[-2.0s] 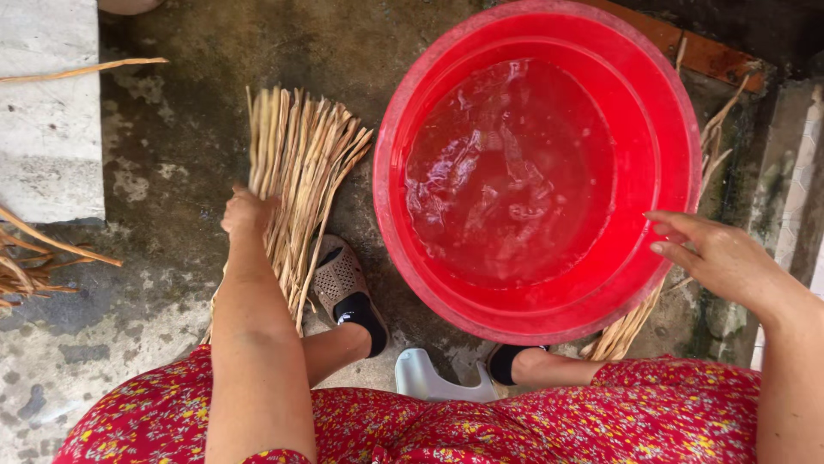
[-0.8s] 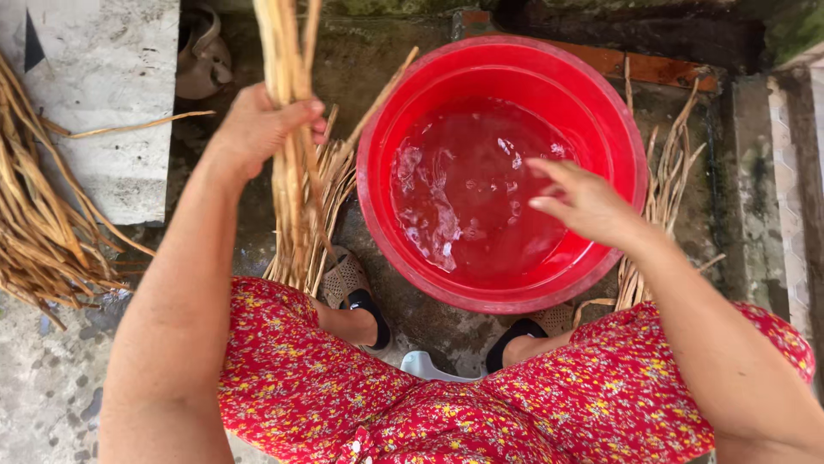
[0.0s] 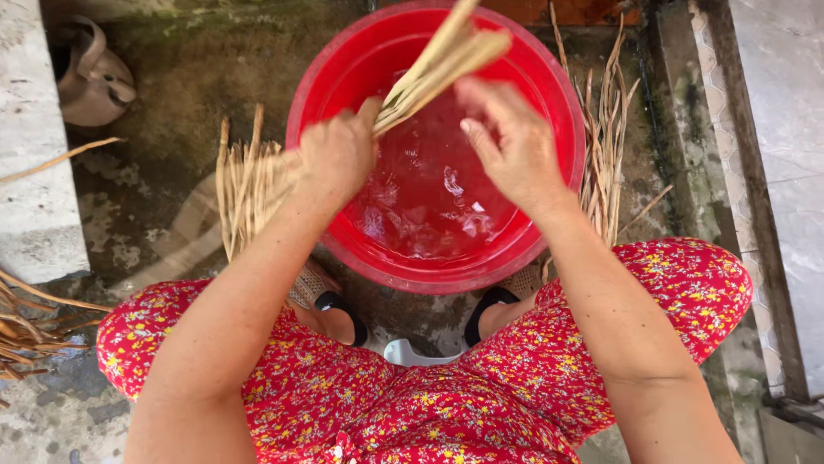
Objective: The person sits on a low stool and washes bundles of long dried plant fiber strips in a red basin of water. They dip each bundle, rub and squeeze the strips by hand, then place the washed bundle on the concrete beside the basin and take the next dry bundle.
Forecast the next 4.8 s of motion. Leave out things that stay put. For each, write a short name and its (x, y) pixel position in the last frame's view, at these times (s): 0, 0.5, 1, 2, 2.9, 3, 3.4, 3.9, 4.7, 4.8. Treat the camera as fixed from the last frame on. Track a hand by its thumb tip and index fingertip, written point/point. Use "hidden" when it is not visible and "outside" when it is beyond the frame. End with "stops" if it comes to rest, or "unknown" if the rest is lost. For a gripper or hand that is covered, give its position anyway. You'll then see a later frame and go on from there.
bundle of dried fiber strips: (380, 119) (417, 81) (379, 144) (415, 122) (394, 146) (400, 142) (451, 166) (400, 142) stops
left hand: (365, 139)/(370, 117) (422, 141)/(442, 99) (383, 226)/(380, 203) (410, 160)/(427, 184) (387, 211)/(388, 209) (394, 211)/(393, 222) (447, 265)/(443, 273) (381, 206)/(383, 212) stops
right hand: (461, 131)/(459, 88) (442, 171)/(456, 141) (399, 205)/(400, 201) (395, 173)/(401, 181) (461, 135)/(443, 141) (386, 177)/(385, 172) (430, 160)/(428, 162) (432, 139)/(411, 147) (391, 167)/(386, 187) (398, 160)/(397, 177)

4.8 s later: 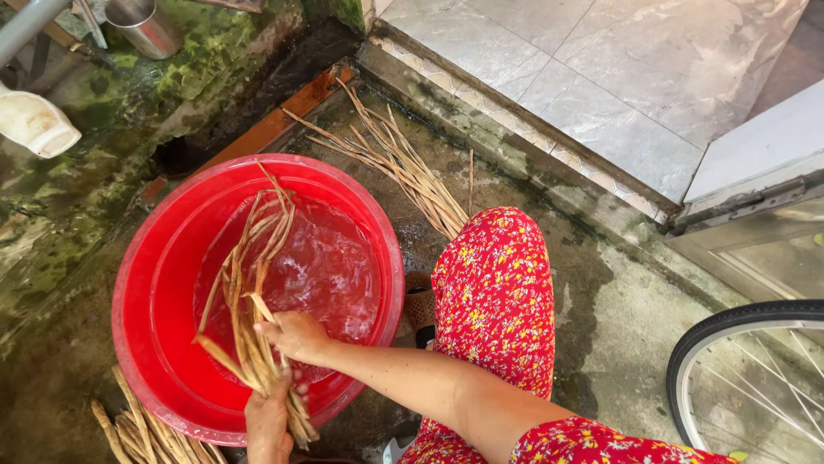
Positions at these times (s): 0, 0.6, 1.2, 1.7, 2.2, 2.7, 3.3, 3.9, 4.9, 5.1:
bundle of dried fiber strips: (246, 303) (243, 342) (222, 347) (238, 370) (206, 358) (265, 341) (221, 369) (299, 342) (288, 322) (192, 341)
left hand: (281, 373)/(284, 371) (261, 405)/(266, 419) (258, 384)/(271, 393) (241, 420)/(249, 422) (214, 405)/(245, 391) (297, 386)/(312, 391) (245, 416)/(250, 413) (242, 460)/(246, 449) (277, 399)/(293, 398) (221, 389)/(239, 383)
right hand: (254, 326)/(272, 335) (348, 222)/(347, 245) (247, 348)/(260, 361) (352, 222)/(344, 240) (229, 345)/(246, 376) (278, 317)/(270, 304) (294, 267)/(292, 275) (336, 232)/(334, 237) (288, 254)/(284, 270) (256, 289)/(252, 316)

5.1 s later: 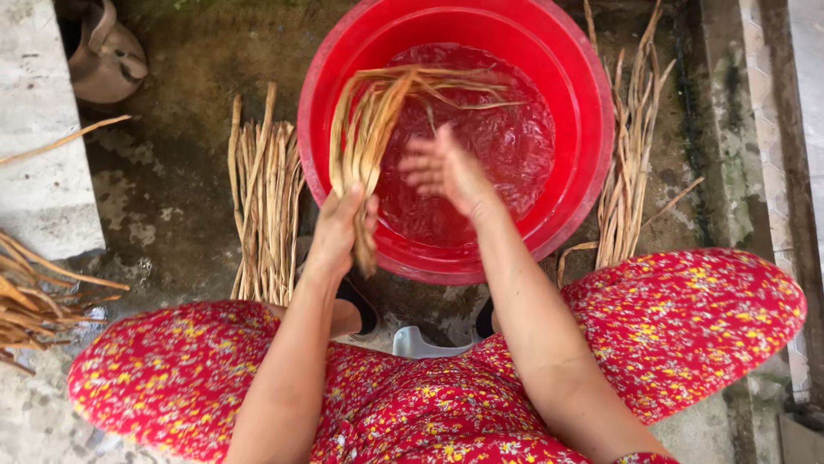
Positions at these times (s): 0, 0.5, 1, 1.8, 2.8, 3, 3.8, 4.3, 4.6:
bundle of dried fiber strips: (367, 129) (387, 127) (383, 119) (378, 117) (432, 105) (418, 127) (392, 130) (465, 108) (434, 80)
left hand: (357, 187)/(369, 195) (387, 180)/(405, 183) (384, 179)/(402, 183) (382, 182)/(392, 191) (399, 214)/(400, 205) (410, 211)/(405, 204) (410, 151)/(414, 151) (304, 80)/(333, 86) (355, 132)/(367, 139)
right hand: (443, 133)/(413, 150) (397, 189)/(391, 181) (407, 206)/(409, 200) (386, 218)/(391, 211) (448, 191)/(456, 183) (400, 226)/(402, 224) (421, 228)/(427, 220) (525, 163)/(524, 160) (449, 175)/(450, 159)

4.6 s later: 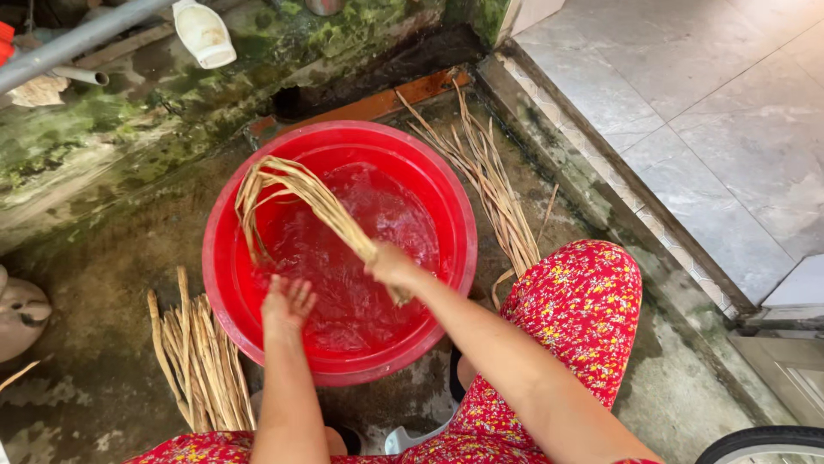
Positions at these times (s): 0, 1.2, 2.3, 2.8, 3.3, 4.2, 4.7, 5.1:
bundle of dried fiber strips: (322, 202) (329, 248) (514, 230) (523, 228) hidden hidden hidden hidden
bundle of dried fiber strips: hidden hidden hidden hidden hidden (215, 389) (143, 381) (71, 352)
left hand: (273, 270)/(288, 271) (324, 253)/(328, 255) (174, 209)/(179, 197) (102, 262)/(106, 250) (122, 384)/(110, 383) (238, 399)/(217, 410) (168, 398)/(158, 395) (81, 371)/(58, 356)
right hand: (368, 269)/(364, 256) (360, 318)/(368, 318) (536, 275)/(540, 271) (541, 279)/(558, 266) unknown

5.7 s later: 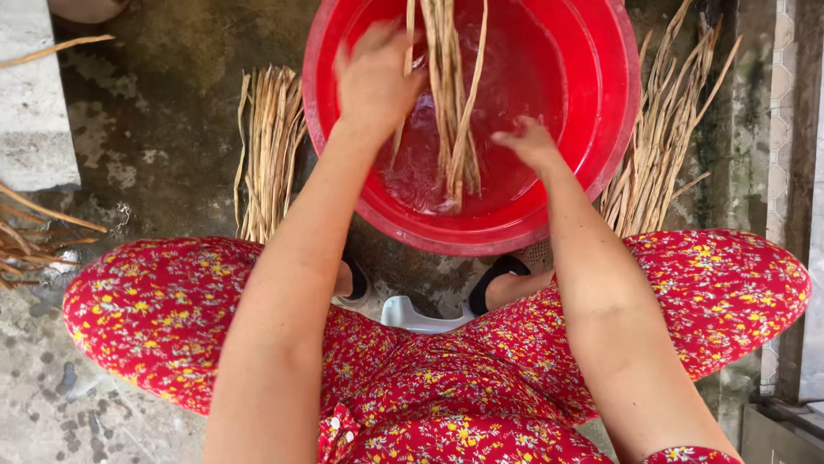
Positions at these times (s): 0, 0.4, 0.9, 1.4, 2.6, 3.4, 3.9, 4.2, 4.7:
bundle of dried fiber strips: (444, 71) (420, 72) (422, 82) (412, 84) (454, 82) (479, 100) (460, 113) (478, 112) (415, 118)
left hand: (426, 78)/(416, 46) (438, 147)/(413, 142) (430, 110)/(452, 122) (432, 105)/(452, 114) (473, 190)/(459, 186) (457, 112)/(464, 136) (466, 133)/(463, 153) (467, 184)/(465, 167) (416, 96)/(449, 107)
right hand: (481, 127)/(513, 101) (418, 169)/(421, 145) (417, 113)/(427, 105) (427, 107)/(442, 96) (440, 118)/(467, 114) (465, 102)/(467, 107) (457, 120)/(448, 123) (466, 102)/(472, 96) (411, 102)/(429, 86)

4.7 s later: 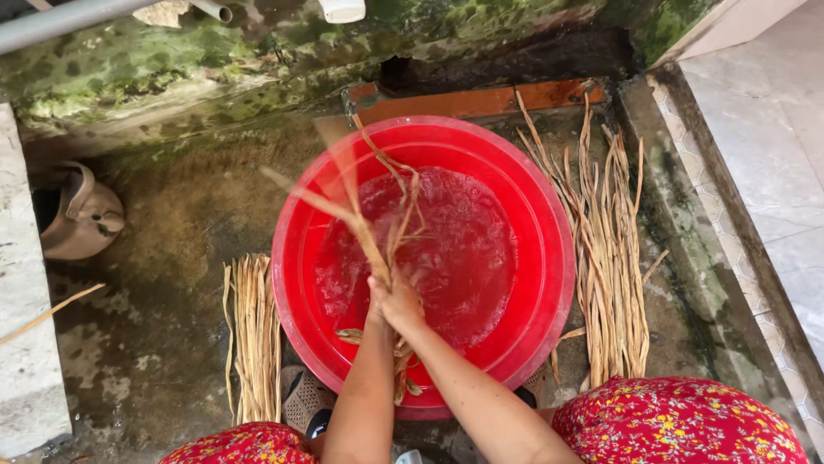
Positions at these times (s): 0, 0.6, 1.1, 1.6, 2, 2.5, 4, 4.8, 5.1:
bundle of dried fiber strips: (384, 271) (431, 281) (454, 316) (425, 257) (388, 227) (392, 244) (403, 236) (414, 231) (451, 195)
left hand: (381, 251)/(413, 248) (426, 254)/(442, 256) (479, 326)/(473, 326) (446, 257)/(459, 259) (383, 225)/(349, 217) (416, 284)/(413, 286) (421, 288)/(418, 287) (446, 323)/(448, 306) (396, 288)/(397, 282)
right hand: (375, 263)/(389, 242) (427, 247)/(427, 247) (433, 286)/(430, 282) (524, 152)/(497, 142) (458, 222)/(457, 227) (416, 292)/(412, 294) (414, 294)/(417, 282) (418, 288)/(421, 291) (467, 266)/(482, 261)

